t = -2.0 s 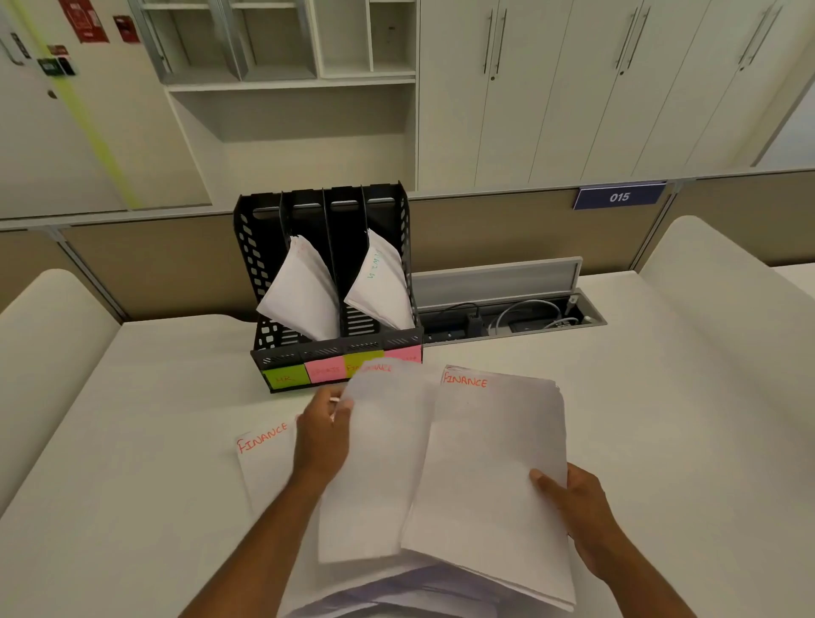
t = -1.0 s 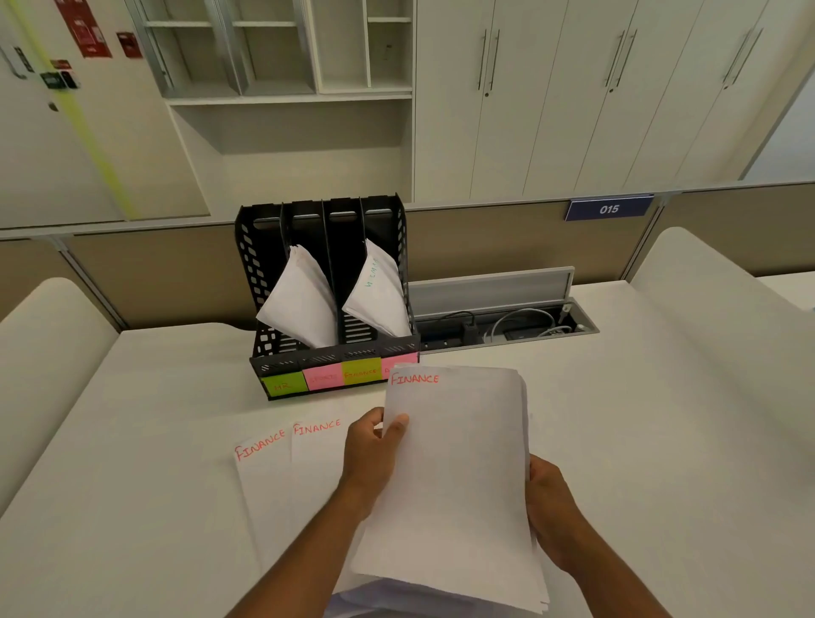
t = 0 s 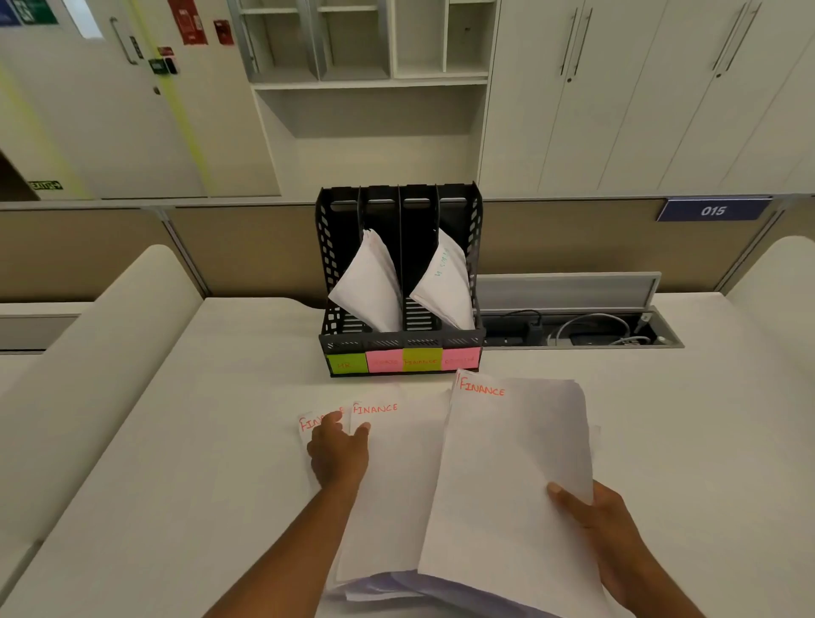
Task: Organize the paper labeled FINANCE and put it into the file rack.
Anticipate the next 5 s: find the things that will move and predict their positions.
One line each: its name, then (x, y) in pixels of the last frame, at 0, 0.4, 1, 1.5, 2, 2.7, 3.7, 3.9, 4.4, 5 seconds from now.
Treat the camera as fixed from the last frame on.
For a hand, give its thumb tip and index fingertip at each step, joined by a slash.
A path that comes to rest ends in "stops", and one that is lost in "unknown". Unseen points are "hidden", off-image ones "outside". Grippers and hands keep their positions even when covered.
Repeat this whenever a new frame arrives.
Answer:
stack of FINANCE papers: (512, 491) (518, 488) (501, 498) (541, 473) (475, 498) (472, 483) (488, 490) (509, 490) (468, 485) (463, 469)
FINANCE paper sheet: (392, 487) (393, 485) (342, 407) (452, 471) (473, 499) hidden hidden hidden hidden hidden
FINANCE paper sheet: (312, 429) (312, 429) (312, 429) (312, 429) (312, 429) (363, 485) (340, 420) (376, 426) (465, 481) hidden
left hand: (366, 422)/(340, 415) (371, 426)/(364, 427) (283, 342)/(288, 355) (392, 392)/(392, 389) (419, 413)/(420, 411) (313, 425)/(293, 426) (298, 311)/(292, 309) (318, 313)/(320, 324) (417, 374)/(412, 382) (423, 410)/(426, 402)
right hand: (550, 486)/(548, 487) (555, 489)/(555, 489) (540, 495)/(537, 491) (514, 481)/(506, 478) (541, 449)/(507, 465) (509, 483)/(507, 477) (522, 489)/(521, 485) (523, 487)/(520, 483) (523, 470)/(495, 476) (505, 464)/(497, 455)

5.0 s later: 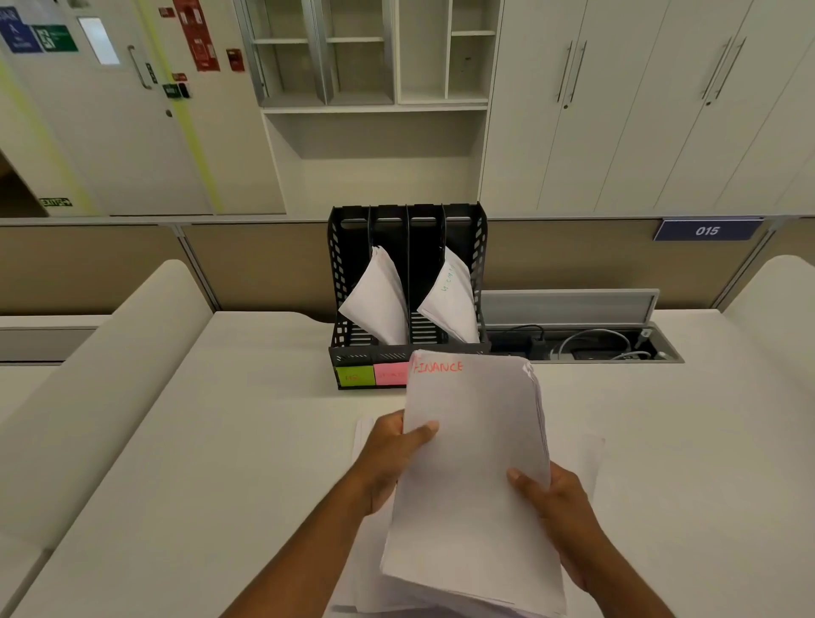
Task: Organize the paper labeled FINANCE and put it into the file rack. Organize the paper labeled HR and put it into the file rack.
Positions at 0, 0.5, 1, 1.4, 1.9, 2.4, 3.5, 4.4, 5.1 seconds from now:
stack of FINANCE papers: (472, 478) (474, 427) (454, 457) (457, 436) (471, 327) (444, 230) (423, 276) (413, 291) (413, 291)
stack of HR papers: (579, 459) (579, 459) (579, 459) (579, 459) (579, 459) (579, 459) (579, 459) (579, 459) (513, 496)
left hand: (433, 419)/(436, 412) (448, 430)/(443, 417) (430, 450)/(431, 447) (424, 422)/(423, 417) (451, 349)/(433, 335) (446, 255)/(444, 256) (415, 271)/(435, 291) (421, 391)/(417, 393) (447, 453)/(447, 468)
right hand: (513, 473)/(505, 464) (474, 457)/(483, 431) (473, 478)/(466, 467) (487, 422)/(482, 415) (503, 338)/(495, 338) (452, 273)/(463, 248) (417, 325)/(426, 303) (568, 457)/(601, 445) (568, 493)/(581, 514)

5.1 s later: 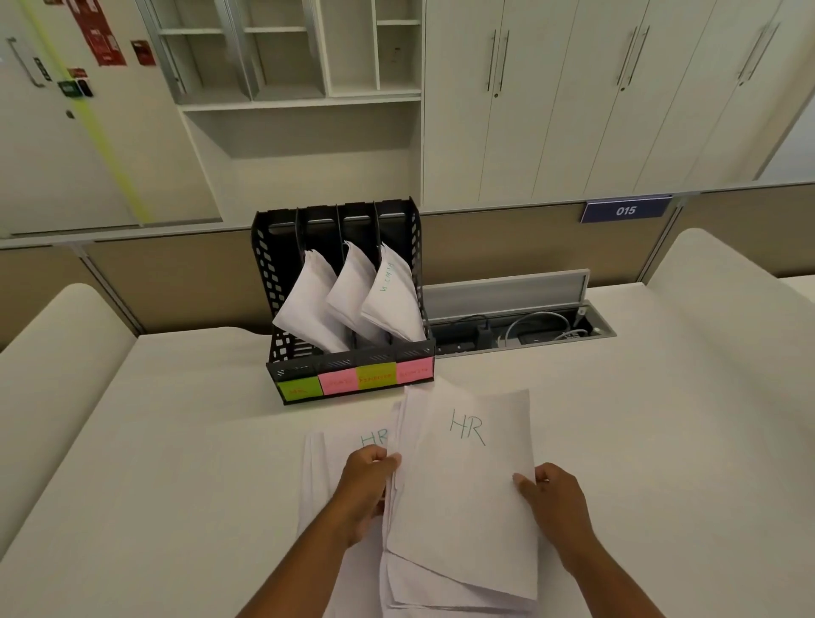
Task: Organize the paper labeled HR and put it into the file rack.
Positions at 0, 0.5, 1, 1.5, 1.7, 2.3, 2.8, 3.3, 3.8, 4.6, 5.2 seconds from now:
stack of HR papers: (462, 494) (443, 477) (445, 465) (457, 470) (459, 473) (459, 474) (471, 456) (466, 480) (496, 473) (492, 482) (459, 475)
HR paper sheet: (350, 491) (350, 491) (350, 491) (350, 491) (350, 491) (350, 491) (350, 491) (350, 491) (376, 518) (331, 413) (441, 468)
left hand: (398, 459)/(399, 473) (362, 440)/(365, 436) (353, 434)/(364, 427) (340, 434)/(353, 431) (338, 436)/(352, 433) (361, 440)/(368, 434) (358, 437)/(363, 425) (397, 459)/(399, 445) (359, 473)/(318, 462) (279, 380)/(280, 380) (386, 426)/(388, 419)
right hand: (518, 479)/(532, 498) (483, 472)/(491, 460) (490, 458)/(485, 448) (506, 463)/(501, 455) (506, 467)/(509, 463) (501, 466)/(498, 458) (518, 441)/(512, 436) (491, 460)/(504, 438) (529, 477)/(524, 472) (516, 492)/(519, 484) (485, 484)/(483, 476)

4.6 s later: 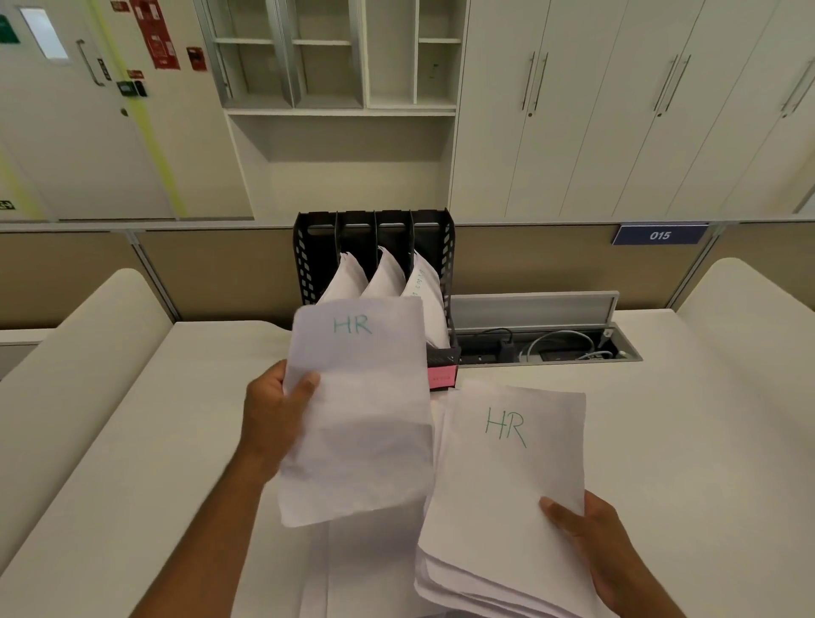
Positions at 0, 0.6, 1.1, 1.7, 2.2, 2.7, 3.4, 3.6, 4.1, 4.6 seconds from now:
stack of HR papers: (507, 497) (475, 488) (471, 494) (487, 490) (503, 490) (528, 467) (444, 494) (443, 493) (443, 437) (443, 478)
HR paper sheet: (359, 410) (463, 475) (471, 492) hidden hidden hidden hidden hidden hidden hidden
thin bunch of HR sheets: (363, 561) (363, 561) (363, 561) (364, 516) (347, 443) (406, 454) (443, 495) hidden hidden hidden
left hand: (314, 373)/(314, 373) (412, 428)/(414, 421) (419, 444)/(416, 432) (352, 477)/(327, 479) (320, 399)/(311, 386) (364, 380)/(346, 358) (389, 430)/(392, 433) (401, 425)/(381, 398) (413, 435)/(407, 416) (407, 454)/(403, 428)
right hand: (536, 506)/(539, 499) (506, 494)/(505, 487) (507, 499)/(501, 490) (526, 497)/(520, 489) (539, 499)/(536, 492) (513, 486)/(508, 476) (527, 450)/(482, 467) (483, 491)/(480, 473) (476, 458)/(480, 451) (465, 472)/(474, 469)

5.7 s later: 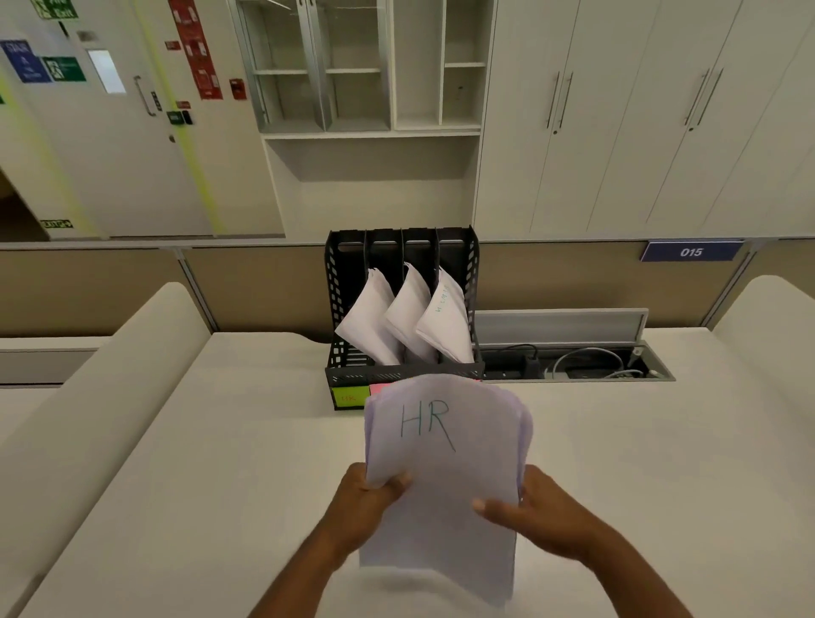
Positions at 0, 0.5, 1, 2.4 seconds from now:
stack of HR papers: (444, 478) (394, 394) (341, 236) (338, 306)
left hand: (412, 471)/(414, 470) (351, 393)/(328, 377) (347, 259)/(367, 273) (323, 289)/(344, 294)
right hand: (472, 500)/(466, 482) (430, 384)/(417, 384) (349, 272)/(355, 245) (341, 362)/(346, 363)

